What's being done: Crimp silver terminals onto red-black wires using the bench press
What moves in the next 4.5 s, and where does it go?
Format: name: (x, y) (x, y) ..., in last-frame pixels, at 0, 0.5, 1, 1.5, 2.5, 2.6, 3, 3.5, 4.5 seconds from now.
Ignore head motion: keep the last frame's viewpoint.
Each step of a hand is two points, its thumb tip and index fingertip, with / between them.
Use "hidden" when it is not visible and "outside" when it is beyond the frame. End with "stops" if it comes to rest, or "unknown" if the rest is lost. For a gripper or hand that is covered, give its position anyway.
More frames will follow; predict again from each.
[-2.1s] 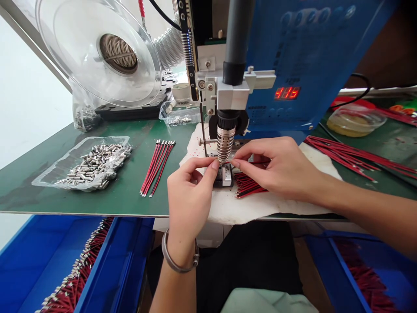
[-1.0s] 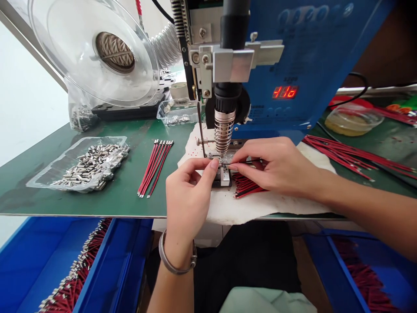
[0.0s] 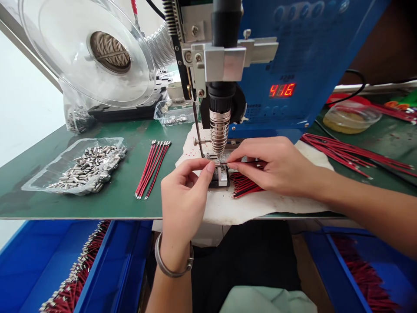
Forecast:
red-black wire: (245, 163) (244, 161) (244, 162) (243, 162) (246, 162) (246, 162) (246, 162) (249, 174) (188, 187)
small silver terminal: (216, 163) (216, 163) (216, 163) (215, 165) (215, 165) (215, 165) (215, 165) (219, 166) (149, 157)
left hand: (216, 165)/(212, 167) (215, 165)/(213, 167) (215, 165)/(211, 167) (197, 158)/(206, 183) (200, 158)/(206, 186) (201, 159)/(205, 187) (182, 167)/(197, 191) (211, 195)/(221, 208) (194, 185)/(193, 195)
right hand: (233, 164)/(229, 168) (234, 164)/(228, 169) (234, 164)/(228, 168) (233, 165)/(228, 168) (234, 165)/(231, 169) (234, 164)/(231, 167) (237, 165)/(235, 172) (242, 172)/(244, 179) (245, 171)/(246, 177)

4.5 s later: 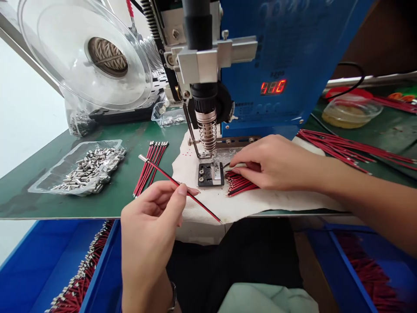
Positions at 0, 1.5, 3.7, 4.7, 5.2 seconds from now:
left hand: (186, 185)/(186, 194) (163, 163)/(155, 174) unknown
right hand: (239, 169)/(241, 176) (232, 164)/(223, 165) (227, 162)/(225, 165) (223, 163)/(227, 167) (222, 162)/(225, 166)

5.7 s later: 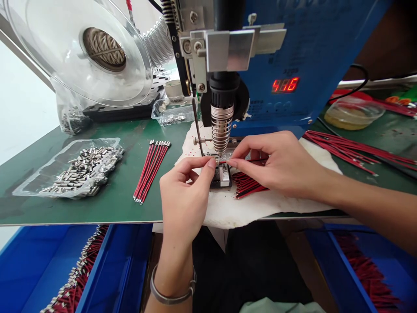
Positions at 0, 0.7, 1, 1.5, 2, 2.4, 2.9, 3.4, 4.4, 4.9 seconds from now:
left hand: (215, 161)/(213, 163) (216, 162)/(213, 164) (216, 162)/(214, 163) (216, 162)/(214, 164) (216, 162)/(215, 163) (216, 161)/(213, 164) (218, 163)/(216, 169) (214, 159)/(208, 160) (207, 155)/(208, 183) (206, 156)/(202, 181)

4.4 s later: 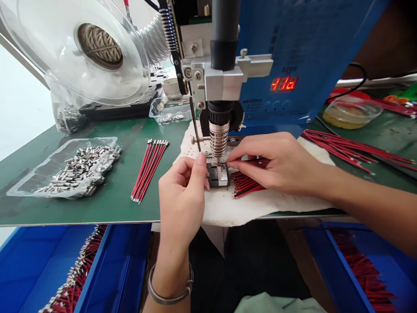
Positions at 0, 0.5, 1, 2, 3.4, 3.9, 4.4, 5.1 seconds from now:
red-black wire: (246, 161) (246, 159) (248, 160) (248, 159) (251, 160) (244, 168) (257, 186) (240, 209)
small silver terminal: (214, 164) (214, 164) (214, 164) (216, 165) (216, 165) (214, 173) (225, 159) (214, 154)
left hand: (205, 155)/(205, 183) (204, 155)/(200, 180) (195, 168)/(190, 165) (194, 169)/(188, 166) (199, 174)/(199, 166) (190, 170)/(195, 174) (262, 195)/(266, 185) (240, 202)/(239, 208)
right hand: (234, 163)/(229, 170) (236, 164)/(232, 167) (237, 164)/(234, 168) (239, 164)/(235, 167) (241, 166)/(238, 169) (241, 171)/(236, 178) (245, 178)/(239, 178) (246, 180)/(241, 185)

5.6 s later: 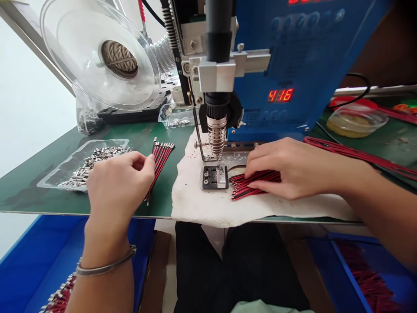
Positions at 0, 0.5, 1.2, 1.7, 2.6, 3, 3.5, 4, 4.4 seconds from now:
left hand: (156, 158)/(151, 171) (100, 158)/(92, 163) (112, 161)/(105, 163) (179, 151)/(180, 143) (213, 165)/(212, 164) stops
right hand: (255, 181)/(251, 185) (252, 186)/(252, 193) (243, 165)/(238, 167) (234, 167)/(227, 167) (230, 167)/(231, 170) stops

